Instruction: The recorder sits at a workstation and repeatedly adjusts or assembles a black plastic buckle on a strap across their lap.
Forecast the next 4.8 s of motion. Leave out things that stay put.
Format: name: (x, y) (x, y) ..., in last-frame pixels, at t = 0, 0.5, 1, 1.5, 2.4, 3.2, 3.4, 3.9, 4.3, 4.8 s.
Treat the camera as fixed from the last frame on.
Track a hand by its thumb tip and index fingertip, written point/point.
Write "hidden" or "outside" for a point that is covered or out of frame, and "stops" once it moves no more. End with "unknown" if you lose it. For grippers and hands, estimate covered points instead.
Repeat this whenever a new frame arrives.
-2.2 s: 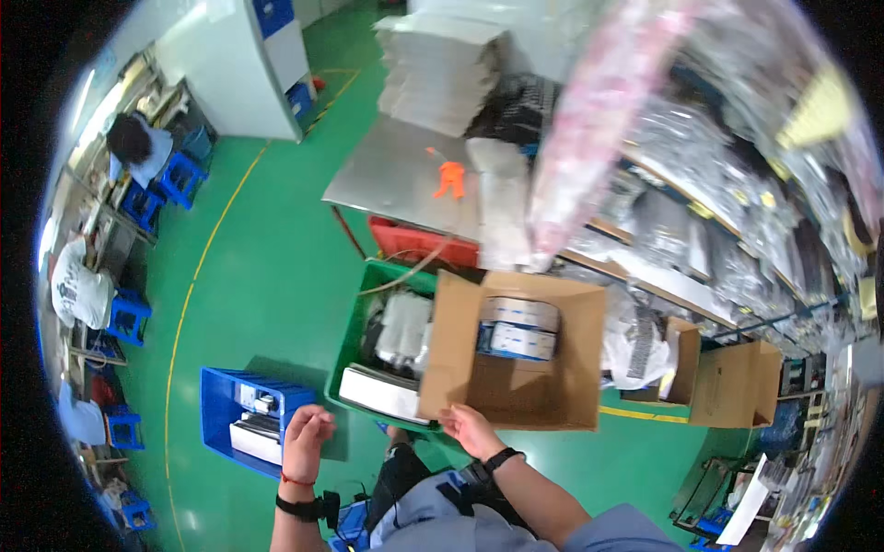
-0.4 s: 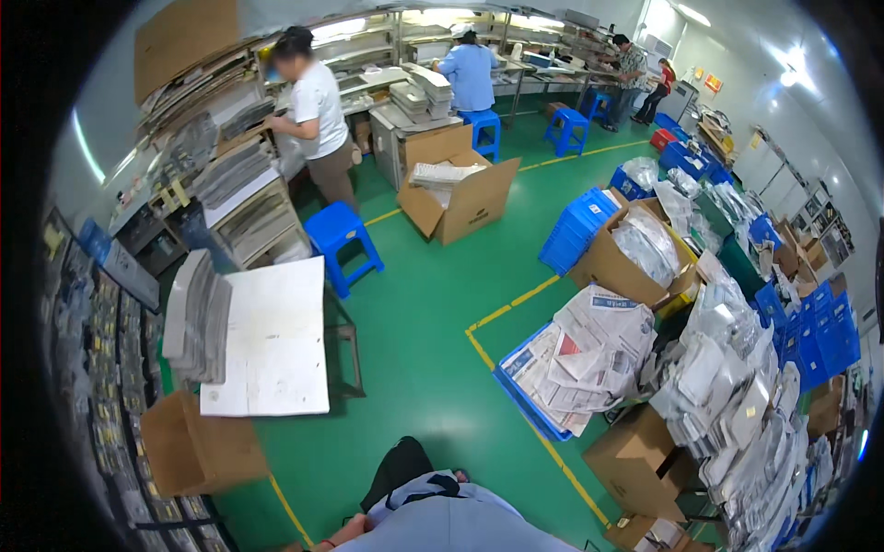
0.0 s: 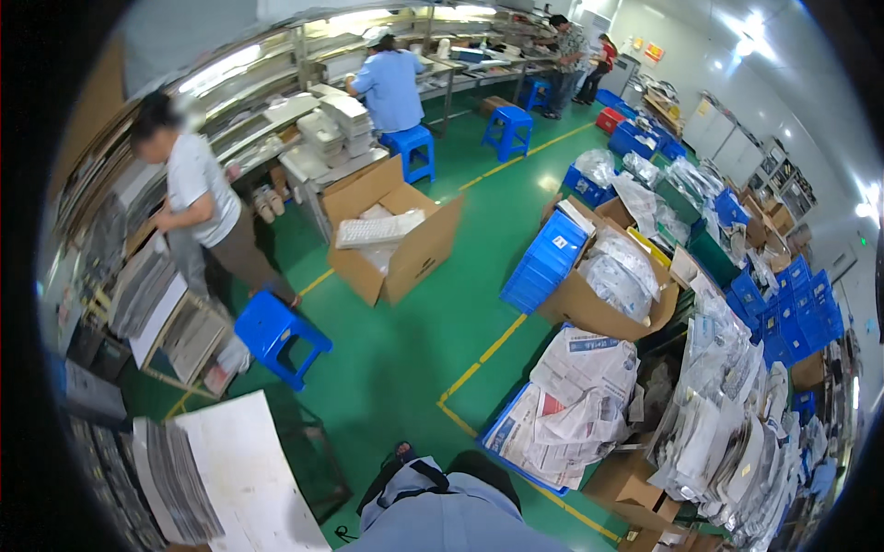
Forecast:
black strap with plastic buckle: (425, 473) (452, 297) (479, 189) (519, 141) (535, 82) (525, 66) (512, 61) (501, 58) (495, 69) (498, 80)
left hand: (361, 505)/(362, 502) (361, 379)/(356, 382) (453, 200)/(454, 207) (503, 139)/(500, 143) (525, 83)/(523, 86) (520, 66)/(520, 68) (508, 63)/(509, 65) (498, 60)/(499, 62) (497, 69)/(496, 71) (499, 81)/(497, 83)
right hand: (494, 483)/(494, 475) (519, 325)/(520, 325) (524, 202)/(525, 205) (538, 144)/(538, 147) (542, 80)/(545, 81) (533, 63)/(532, 64) (519, 59)/(517, 59) (504, 55)/(502, 54) (497, 67)/(496, 68) (500, 79)/(499, 78)

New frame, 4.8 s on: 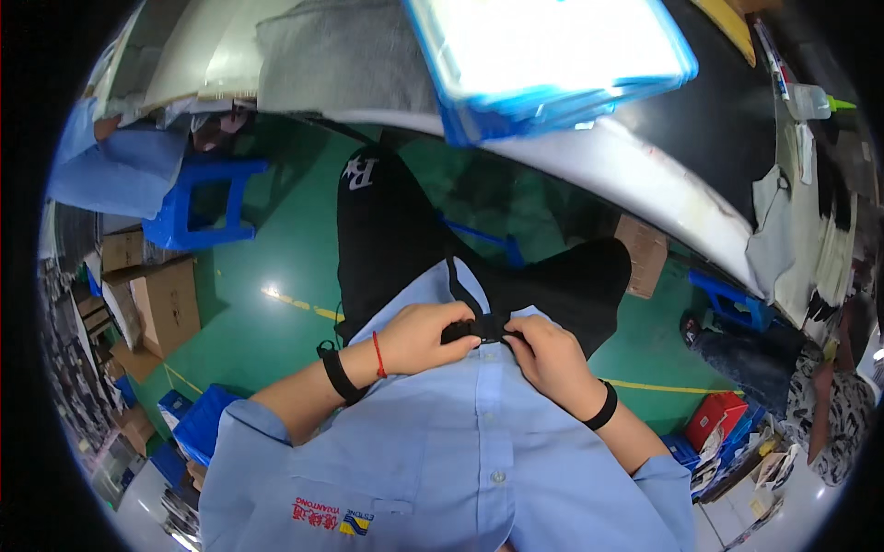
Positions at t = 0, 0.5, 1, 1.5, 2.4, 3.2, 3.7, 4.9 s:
black strap with plastic buckle: (485, 328) (491, 344) (448, 339) (473, 346) (493, 336) (499, 337) (494, 335) (483, 338)
left hand: (471, 344)/(467, 326) (471, 374)/(462, 344) (472, 355)/(462, 337) (478, 362)/(469, 317) (483, 339)/(496, 317) (488, 360)/(494, 333) (487, 355)/(493, 327) (483, 354)/(487, 329)
right hand: (510, 339)/(512, 328) (514, 354)/(519, 342) (542, 344)/(545, 337) (511, 355)/(516, 345) (511, 356)/(513, 347) (523, 339)/(514, 333) (510, 341)/(506, 338) (549, 410)/(548, 405)

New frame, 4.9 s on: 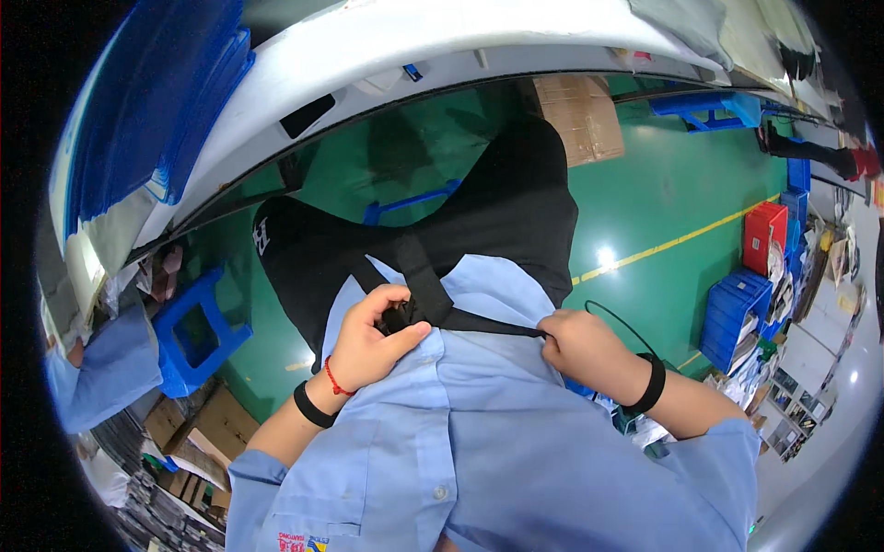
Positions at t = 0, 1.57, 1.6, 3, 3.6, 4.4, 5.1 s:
black strap with plastic buckle: (421, 310) (390, 315) (389, 316) (389, 322) (399, 323) (404, 305) (414, 329)
left hand: (425, 329)/(414, 302) (415, 342)/(414, 300) (412, 342)/(411, 298) (386, 340)/(388, 314) (386, 314)/(386, 320) (364, 321)/(351, 300) (419, 339)/(409, 329)
right hand: (551, 342)/(547, 336) (442, 337)/(424, 325) (440, 336)/(422, 324) (402, 351)/(395, 308) (412, 343)/(409, 304) (431, 323)/(442, 291) (429, 351)/(429, 316)

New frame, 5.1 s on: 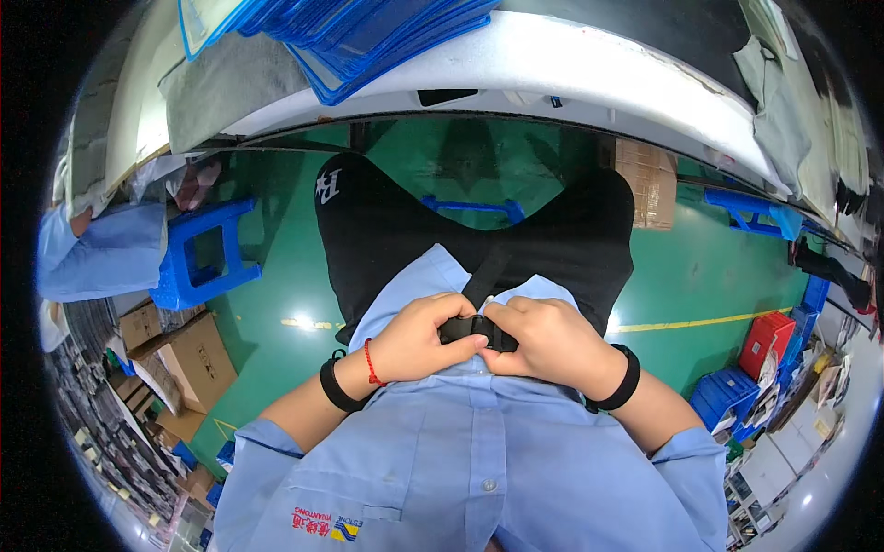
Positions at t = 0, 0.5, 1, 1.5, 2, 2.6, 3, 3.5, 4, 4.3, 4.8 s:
black strap with plastic buckle: (478, 330) (483, 333) (492, 334) (499, 336) (491, 340) (485, 327) (471, 320) stops
left hand: (479, 341)/(469, 328) (460, 319)/(449, 337) (479, 332)/(481, 328) (480, 341)/(461, 356) (480, 343)/(465, 361) (465, 310)/(462, 339) (459, 295)/(458, 329) (463, 294)/(453, 328) stops
right hand: (488, 355)/(499, 322) (497, 357)/(507, 322) (510, 359)/(522, 326) (518, 354)/(527, 321) (516, 358)/(521, 325) (528, 367)/(537, 329) (494, 336)/(504, 321) (489, 344)/(501, 326) (499, 344)/(497, 331) (503, 339)/(497, 323) (499, 342)/(501, 329)

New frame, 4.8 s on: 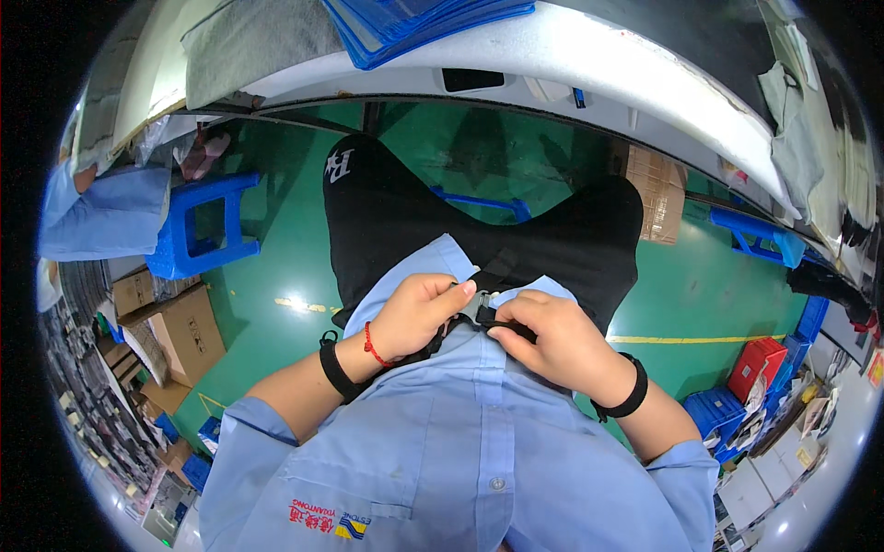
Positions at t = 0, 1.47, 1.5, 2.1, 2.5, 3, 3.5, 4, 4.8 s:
black strap with plastic buckle: (481, 310) (495, 289) (495, 289) (484, 290) (485, 296) (489, 299) (485, 294) (491, 295) (477, 289)
left hand: (472, 287)/(456, 320) (485, 306)/(478, 319) (487, 310)/(480, 321) (484, 297)/(482, 314) (478, 294)/(471, 316) (483, 306)/(480, 325) (477, 291)/(467, 319) (474, 289)/(456, 322) (458, 273)/(445, 308)
right hand: (502, 337)/(505, 324) (511, 305)/(501, 303) (512, 303)/(502, 301) (507, 316)/(507, 305) (502, 323)/(507, 314) (519, 336)/(517, 325) (505, 317)/(513, 311) (518, 325)/(517, 310) (557, 354)/(560, 335)

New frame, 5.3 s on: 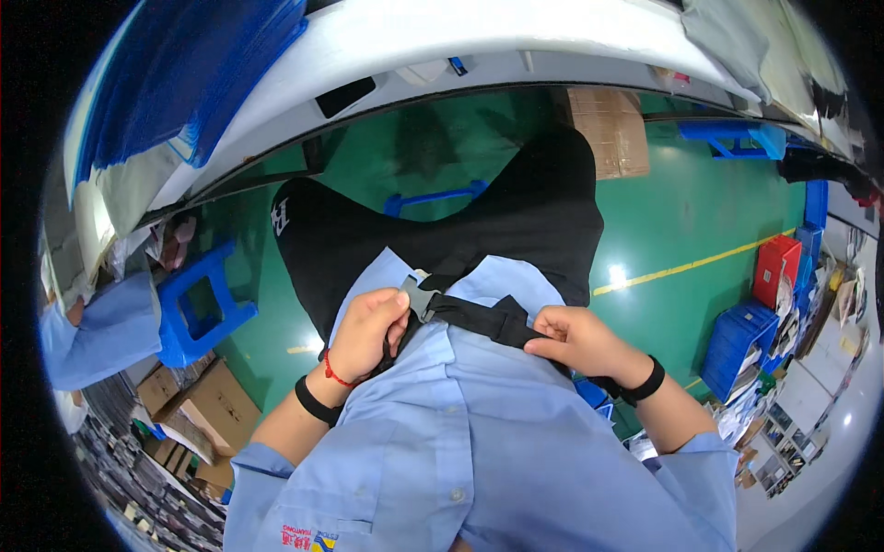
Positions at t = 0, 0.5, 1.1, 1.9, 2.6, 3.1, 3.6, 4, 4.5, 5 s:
black strap with plastic buckle: (424, 301) (426, 300) (430, 297) (432, 320) (435, 316) (431, 305) (437, 291) (440, 291) (441, 297) (439, 299)
left hand: (404, 294)/(401, 330) (405, 294)/(408, 324) (413, 302)/(428, 307) (417, 293)/(414, 332) (420, 287)/(422, 328) (418, 293)/(428, 318) (437, 301)/(443, 317) (433, 299)/(429, 327) (450, 319)/(458, 312) (445, 320)/(461, 310)
right hand: (530, 347)/(548, 347) (560, 368)/(565, 361) (544, 344)/(539, 329) (471, 338)/(468, 317) (463, 345)/(448, 327) (449, 314)/(458, 311) (462, 299)/(455, 300) (466, 312)/(463, 305) stops

